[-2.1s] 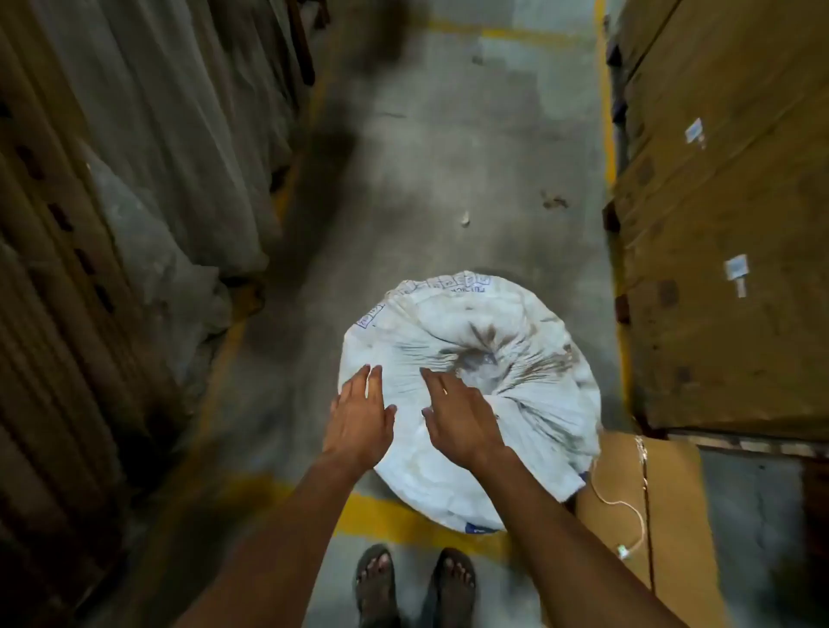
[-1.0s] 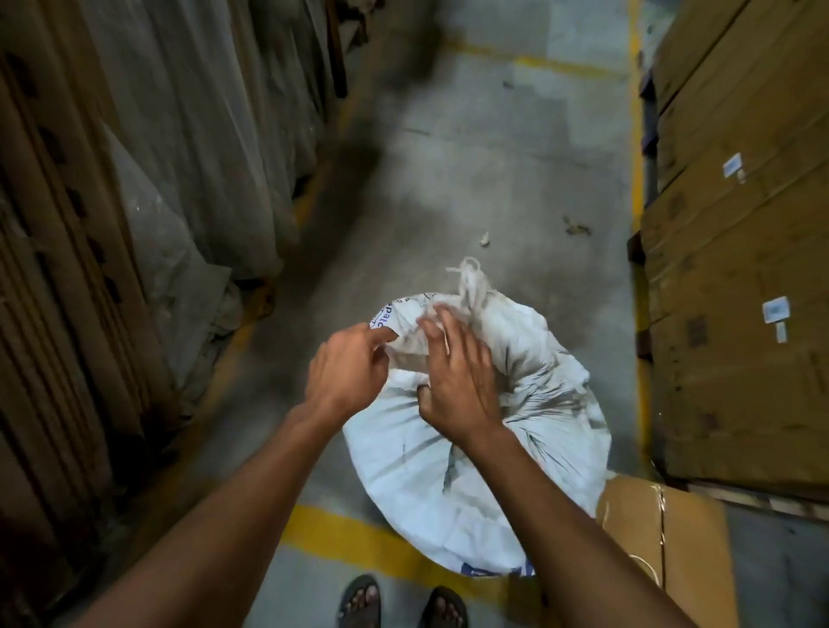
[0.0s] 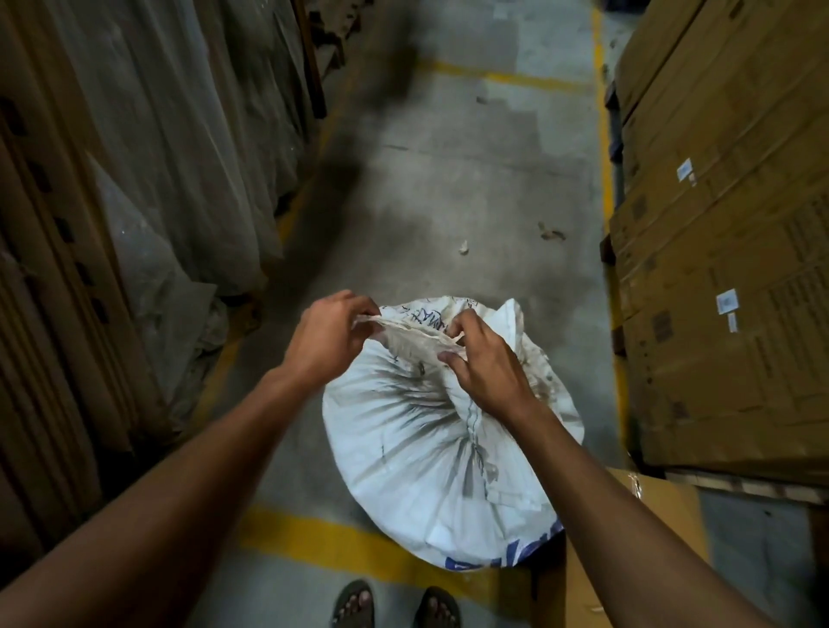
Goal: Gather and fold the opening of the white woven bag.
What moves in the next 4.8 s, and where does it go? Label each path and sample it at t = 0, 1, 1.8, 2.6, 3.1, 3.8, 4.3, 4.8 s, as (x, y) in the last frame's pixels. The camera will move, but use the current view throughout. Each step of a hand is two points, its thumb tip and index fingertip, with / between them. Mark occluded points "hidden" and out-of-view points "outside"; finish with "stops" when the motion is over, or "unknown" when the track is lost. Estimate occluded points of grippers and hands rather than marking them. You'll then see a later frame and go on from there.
white woven bag: (451, 434) (443, 426) (447, 424) (458, 428) (456, 432) (460, 433) (471, 435) (474, 432)
left hand: (380, 326)/(379, 315) (361, 287)/(366, 277) (378, 305)/(391, 295) (454, 327)/(451, 278) (450, 332)/(451, 304) (433, 327)/(437, 309) (474, 370)/(490, 362) (487, 357)/(478, 315)
right hand: (441, 353)/(454, 337) (460, 329)/(466, 334) (477, 299)/(449, 288) (466, 321)/(449, 305) (454, 330)/(455, 318) (502, 347)/(506, 342) (498, 311)/(518, 301) (490, 347)/(478, 329)

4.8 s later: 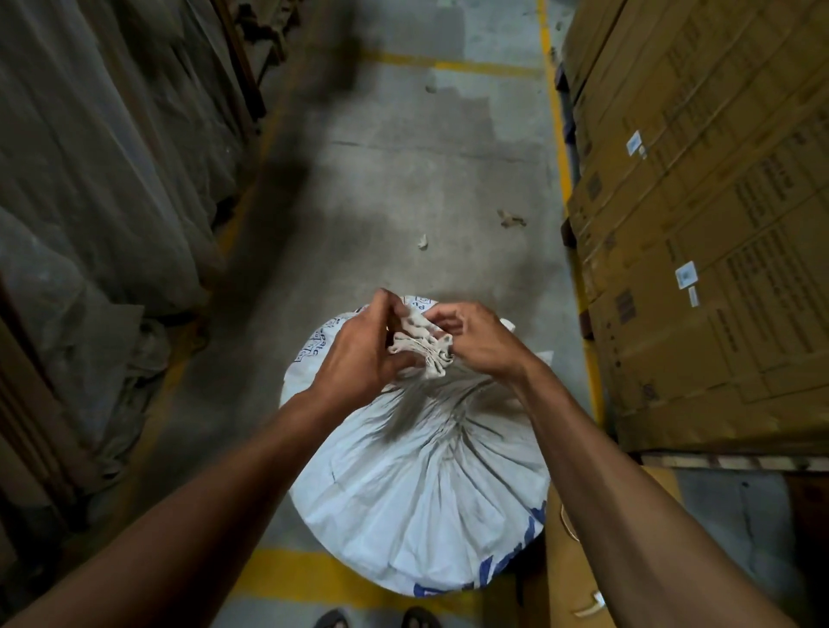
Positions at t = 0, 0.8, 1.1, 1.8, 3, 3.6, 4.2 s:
left hand: (422, 362)/(406, 315) (420, 364)/(415, 320) (416, 356)/(409, 321) (436, 396)/(433, 370) (430, 379)/(418, 343) (428, 393)/(424, 358) (450, 417)/(458, 381)
right hand: (427, 349)/(413, 331) (426, 363)/(429, 338) (450, 362)/(461, 359) (467, 327)/(474, 324) (479, 390)/(478, 371) (475, 355)/(480, 345) (445, 369)/(452, 342)

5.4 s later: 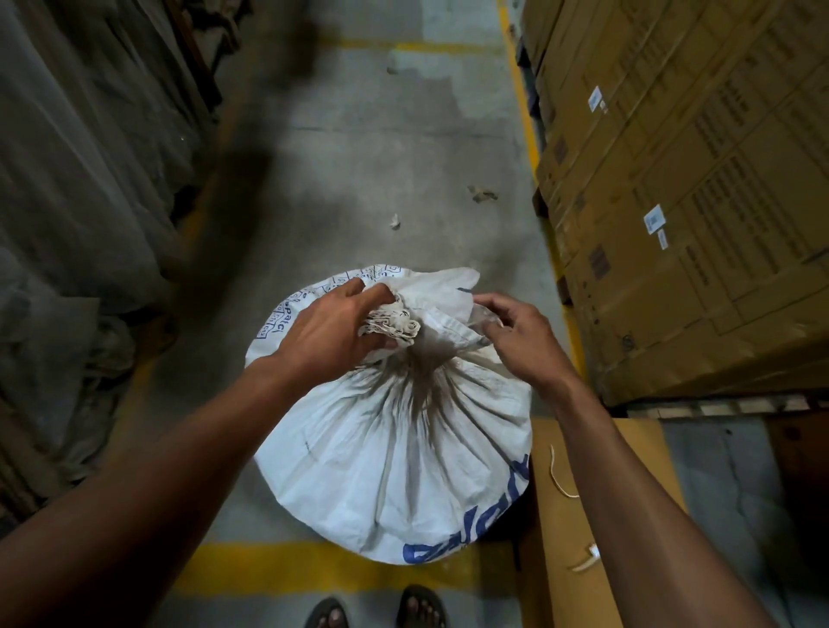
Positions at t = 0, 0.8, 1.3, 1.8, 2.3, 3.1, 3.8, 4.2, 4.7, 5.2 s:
white woven bag: (390, 416) (389, 419) (389, 421) (393, 425) (393, 423) (386, 423) (386, 426) (388, 439) (392, 445) (396, 424)
left hand: (393, 341)/(390, 298) (403, 368)/(409, 329) (408, 374)/(429, 337) (427, 332)/(399, 284) (423, 362)/(420, 268) (421, 347)/(417, 310) (409, 378)/(430, 306) (413, 357)/(415, 324) (427, 365)/(423, 334) (434, 349)/(427, 331)
right hand: (476, 318)/(465, 303) (457, 298)/(455, 288) (425, 296)/(423, 287) (362, 372)/(434, 309) (378, 342)/(380, 315) (356, 372)/(413, 337) (383, 349)/(390, 336) (363, 368)/(388, 348) (374, 374)/(407, 351) (389, 366)/(404, 344)

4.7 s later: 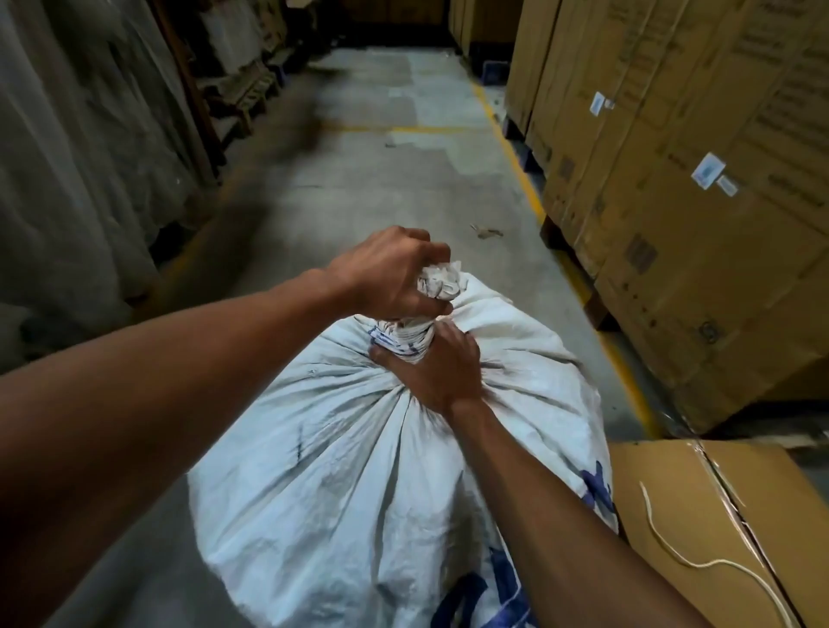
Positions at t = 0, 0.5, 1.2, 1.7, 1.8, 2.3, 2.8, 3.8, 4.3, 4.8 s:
white woven bag: (402, 460) (407, 449) (394, 476) (397, 448) (396, 444) (393, 456) (394, 466) (407, 493) (401, 482) (401, 460)
left hand: (453, 306)/(442, 272) (459, 308)/(446, 284) (450, 275)/(424, 262) (413, 380)/(381, 313) (412, 382)/(383, 325) (405, 391)/(381, 347) (449, 408)/(398, 343) (424, 338)/(429, 294) (448, 292)/(432, 259) (442, 296)/(422, 261)
right hand: (372, 344)/(418, 328) (394, 344)/(414, 334) (385, 297)/(423, 276) (394, 294)/(411, 282) (393, 302)/(410, 286) (383, 318)/(400, 295) (392, 311)/(399, 278) (396, 319)/(386, 295) (371, 366)/(378, 335) (385, 349)/(399, 338)

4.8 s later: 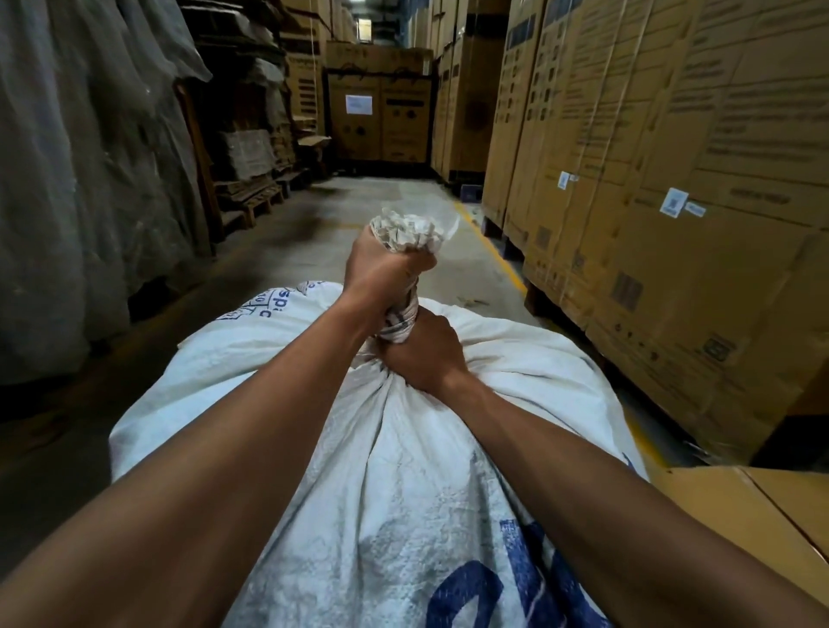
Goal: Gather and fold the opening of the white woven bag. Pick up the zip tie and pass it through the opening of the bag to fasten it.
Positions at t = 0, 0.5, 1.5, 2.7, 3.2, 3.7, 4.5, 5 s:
white woven bag: (389, 451) (395, 469) (398, 455) stops
white zip tie: hidden hidden outside outside (776, 323) (608, 263) (617, 233) (647, 240)
left hand: (437, 263)/(415, 234) (455, 246)/(440, 210) (723, 390)/(696, 377) (738, 466)/(727, 461) (622, 353)/(621, 342) (545, 255)/(547, 256) (590, 278)/(578, 234) (646, 241)/(647, 272)
right hand: (372, 337)/(389, 330) (363, 300)/(410, 281) (679, 405)/(694, 419) outside (688, 343)/(691, 338) (614, 218)/(607, 238) (639, 142)/(612, 153) (618, 200)/(625, 203)

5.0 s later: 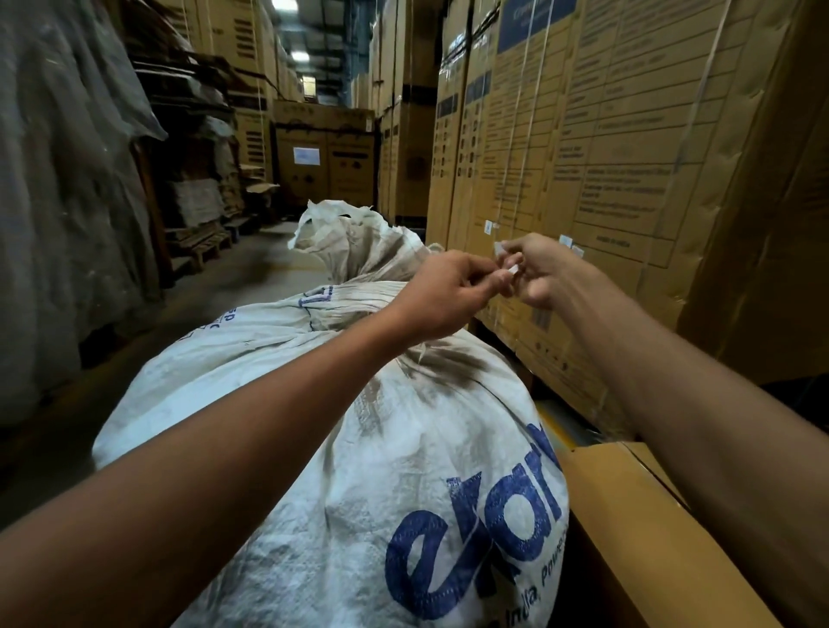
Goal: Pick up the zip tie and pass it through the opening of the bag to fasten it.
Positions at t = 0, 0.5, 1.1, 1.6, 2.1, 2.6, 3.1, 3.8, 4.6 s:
white zip tie: (499, 276) (486, 335) (457, 361) (422, 343) (391, 344) (370, 347) (360, 345) (361, 335) (373, 263)
left hand: (504, 276)/(509, 295) (354, 269)/(352, 287) (385, 330)/(350, 294) (365, 294)/(353, 273) (373, 293)/(357, 273) (382, 292)/(362, 285) (376, 298)/(344, 301) (360, 292)/(343, 288) (367, 293)/(351, 286)
right hand: (501, 249)/(503, 252) (505, 307)/(498, 320) (449, 336)/(433, 330) (405, 306)/(404, 310) (373, 299)/(375, 291) (366, 309)/(367, 301) (351, 335)/(349, 329) (394, 336)/(373, 315) (386, 245)/(377, 261)

